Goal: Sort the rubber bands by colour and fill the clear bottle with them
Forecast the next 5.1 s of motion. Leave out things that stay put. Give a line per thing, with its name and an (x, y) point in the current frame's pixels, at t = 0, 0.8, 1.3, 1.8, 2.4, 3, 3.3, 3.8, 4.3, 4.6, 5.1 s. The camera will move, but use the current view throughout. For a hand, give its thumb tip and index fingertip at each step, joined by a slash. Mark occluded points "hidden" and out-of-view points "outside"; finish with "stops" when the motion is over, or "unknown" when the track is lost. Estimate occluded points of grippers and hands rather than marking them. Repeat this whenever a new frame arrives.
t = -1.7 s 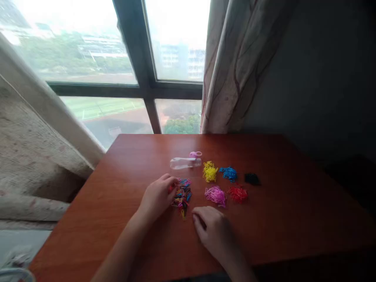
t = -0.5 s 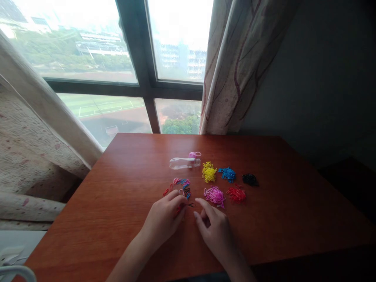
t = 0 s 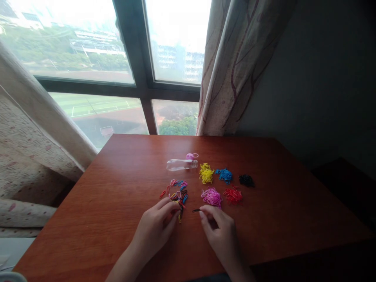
black rubber band: (197, 210) (252, 180) hidden hidden hidden hidden hidden hidden hidden hidden hidden
pink rubber band: hidden (176, 208) (176, 208) (176, 208) (176, 207) (177, 205) (177, 205) (187, 201) (216, 195) hidden hidden
left hand: (176, 212)/(182, 212) (168, 213)/(173, 213) (167, 211)/(171, 211) (172, 213)/(174, 213) (175, 206)/(178, 207) (179, 205)/(179, 206) (173, 205)/(174, 206) (182, 202)/(183, 204) (213, 198)/(213, 201) (202, 194)/(204, 197) (168, 209)/(172, 209)
right hand: (204, 213)/(200, 213) (257, 184)/(255, 181) (238, 195)/(235, 192) (206, 214)/(199, 213) (206, 213)/(199, 213) (206, 213)/(199, 212) (206, 213)/(199, 212) (205, 214)/(198, 214) (207, 222)/(203, 230) (205, 220)/(198, 220) (202, 218)/(196, 218)

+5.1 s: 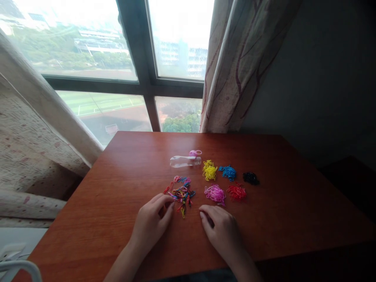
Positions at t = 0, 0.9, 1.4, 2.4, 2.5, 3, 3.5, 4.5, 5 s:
black rubber band: hidden (188, 203) (186, 204) (193, 218) (194, 220) (224, 202) (260, 181) (258, 187) (258, 187)
right hand: (204, 213)/(199, 213) (192, 205)/(192, 208) (190, 206)/(191, 209) (200, 222)/(198, 228) (203, 222)/(200, 228) (228, 201)/(226, 206) (264, 184)/(263, 186) (209, 209)/(206, 214) (195, 214)/(189, 211)

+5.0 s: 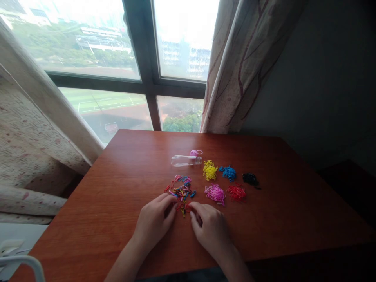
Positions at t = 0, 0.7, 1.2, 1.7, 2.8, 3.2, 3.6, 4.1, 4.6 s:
right hand: (195, 213)/(189, 210) (193, 212)/(190, 209) (194, 210)/(191, 214) (199, 211)/(195, 212) (203, 210)/(199, 212) (201, 212)/(197, 215) (201, 212)/(196, 215) (186, 220)/(184, 221) (190, 216)/(186, 221)

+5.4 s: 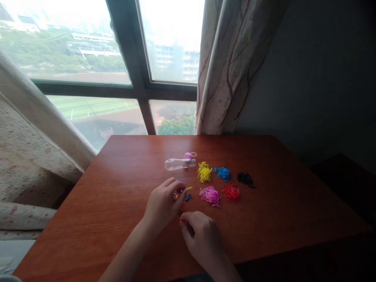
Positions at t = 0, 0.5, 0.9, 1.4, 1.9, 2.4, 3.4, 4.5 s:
yellow rubber band: (188, 189) (207, 168) hidden hidden hidden hidden hidden hidden
black rubber band: hidden hidden hidden (179, 210) (179, 212) (183, 213) (252, 186) hidden
left hand: (185, 190)/(185, 191) (203, 171)/(205, 169) (181, 186)/(182, 185) (162, 205)/(166, 204) (165, 208)/(169, 207) stops
right hand: (186, 223)/(183, 227) (186, 222)/(181, 225) (186, 223)/(182, 226) (190, 213)/(186, 216) (185, 217)/(184, 221) (189, 214)/(186, 219) (256, 187)/(255, 188) (191, 216)/(186, 220)

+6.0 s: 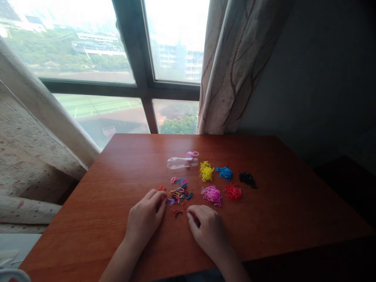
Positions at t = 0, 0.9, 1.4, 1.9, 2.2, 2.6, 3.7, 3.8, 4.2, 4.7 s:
pink rubber band: (169, 199) (176, 209) (174, 203) (210, 189) hidden hidden hidden hidden hidden hidden
blue rubber band: (172, 201) (181, 210) (181, 209) hidden hidden hidden (182, 209) (182, 207) (184, 205) (227, 172)
left hand: (164, 199)/(165, 199) (171, 209)/(170, 213) (169, 203)/(169, 206) (206, 189)/(208, 191) (206, 187)/(206, 189) (192, 190)/(195, 192) (171, 208)/(174, 208) (172, 209)/(175, 209) (174, 210)/(178, 211) (173, 210)/(178, 211)
right hand: (192, 214)/(188, 217) (192, 214)/(189, 218) (192, 215)/(188, 218) (195, 215)/(190, 218) (194, 216)/(190, 219) (192, 214)/(189, 218) (189, 210)/(185, 211) (189, 209)/(185, 210) (191, 207)/(187, 208) (231, 174)/(230, 175)

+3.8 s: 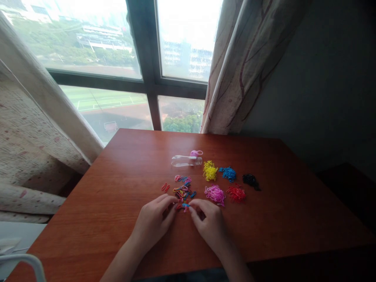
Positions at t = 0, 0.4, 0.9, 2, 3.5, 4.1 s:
blue rubber band: (185, 205) (187, 203) (232, 173) hidden hidden hidden
black rubber band: (182, 209) (182, 209) (182, 209) (182, 209) (183, 210) (220, 200)
pink rubber band: (186, 209) (181, 202) hidden hidden hidden hidden
right hand: (192, 207)/(188, 208) (194, 206)/(190, 206) (235, 175)/(234, 175) (201, 211)/(196, 213) (187, 213)/(183, 214) (222, 203)/(219, 204)

